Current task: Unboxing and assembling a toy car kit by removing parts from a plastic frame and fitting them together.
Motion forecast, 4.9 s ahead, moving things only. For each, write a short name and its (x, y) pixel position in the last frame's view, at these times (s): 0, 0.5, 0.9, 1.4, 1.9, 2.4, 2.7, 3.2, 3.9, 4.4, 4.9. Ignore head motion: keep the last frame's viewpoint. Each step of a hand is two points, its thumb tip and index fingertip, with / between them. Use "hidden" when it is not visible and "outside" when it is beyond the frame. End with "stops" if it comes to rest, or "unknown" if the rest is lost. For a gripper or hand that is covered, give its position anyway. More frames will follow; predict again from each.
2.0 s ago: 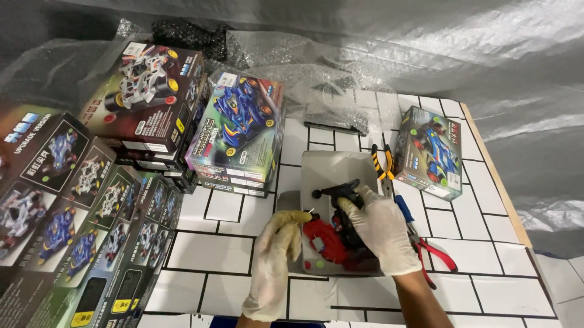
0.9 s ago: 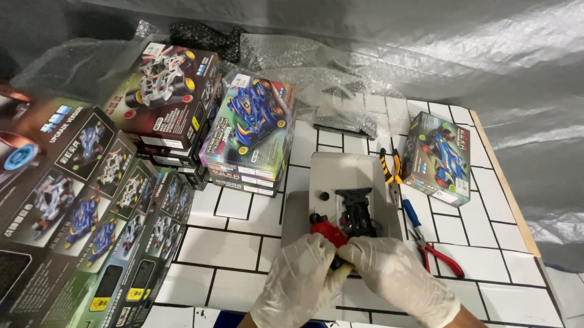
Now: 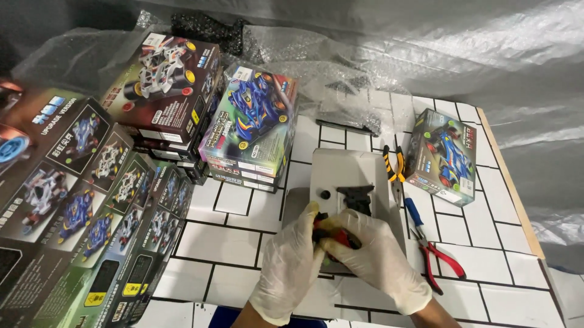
black toy car chassis: (358, 206) (358, 206) (358, 206) (358, 206) (358, 206) (358, 206) (358, 206) (358, 206) (356, 214) (356, 220) (352, 226)
small black wheel: hidden hidden hidden hidden hidden hidden (341, 226) (338, 227) (361, 184) stops
left hand: (325, 247)/(313, 204) (324, 236)/(322, 228) (326, 234)/(322, 226) (338, 231)/(337, 223) (332, 216)/(331, 192) (342, 230)/(341, 226) (337, 233)/(333, 225) (334, 232)/(329, 229) (329, 222)/(325, 197) (338, 234)/(335, 219) (341, 226)/(341, 203)
right hand: (323, 244)/(317, 227) (334, 235)/(328, 216) (334, 234)/(334, 222) (350, 229)/(351, 219) (354, 224)/(350, 197) (346, 237)/(346, 192) (346, 234)/(346, 219) (344, 232)/(346, 222) (361, 221)/(360, 194) (359, 221)/(373, 192) (354, 226)/(363, 211)

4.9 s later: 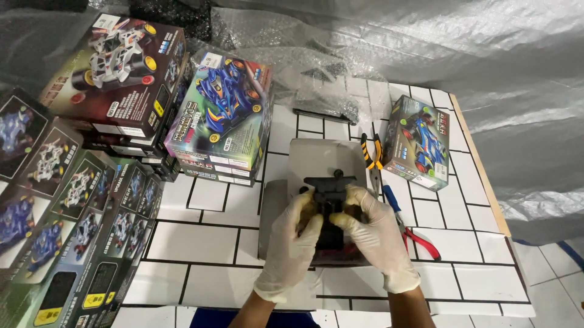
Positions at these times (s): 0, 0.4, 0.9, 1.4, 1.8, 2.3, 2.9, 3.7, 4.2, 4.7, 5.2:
black toy car chassis: (329, 217) (325, 224) (324, 232) (325, 227) (313, 221) (313, 220) (309, 219) (316, 214) (317, 219) (320, 210) (329, 185)
left hand: (319, 217)/(318, 193) (319, 219)/(316, 196) (317, 224)/(316, 197) (315, 222)/(313, 197) (300, 220)/(301, 193) (303, 221)/(302, 191) (299, 221)/(298, 193) (310, 222)/(311, 191) (302, 221)/(298, 189) (305, 214)/(299, 189) (305, 225)/(302, 205)
right hand: (332, 217)/(340, 201) (324, 204)/(324, 186) (333, 200)/(316, 185) (339, 199)/(324, 184) (346, 198)/(333, 182) (323, 208)/(322, 194) (356, 205)/(347, 192) (324, 204)/(325, 199) (333, 214)/(332, 200) (338, 218)/(342, 214) (348, 213)/(348, 190)

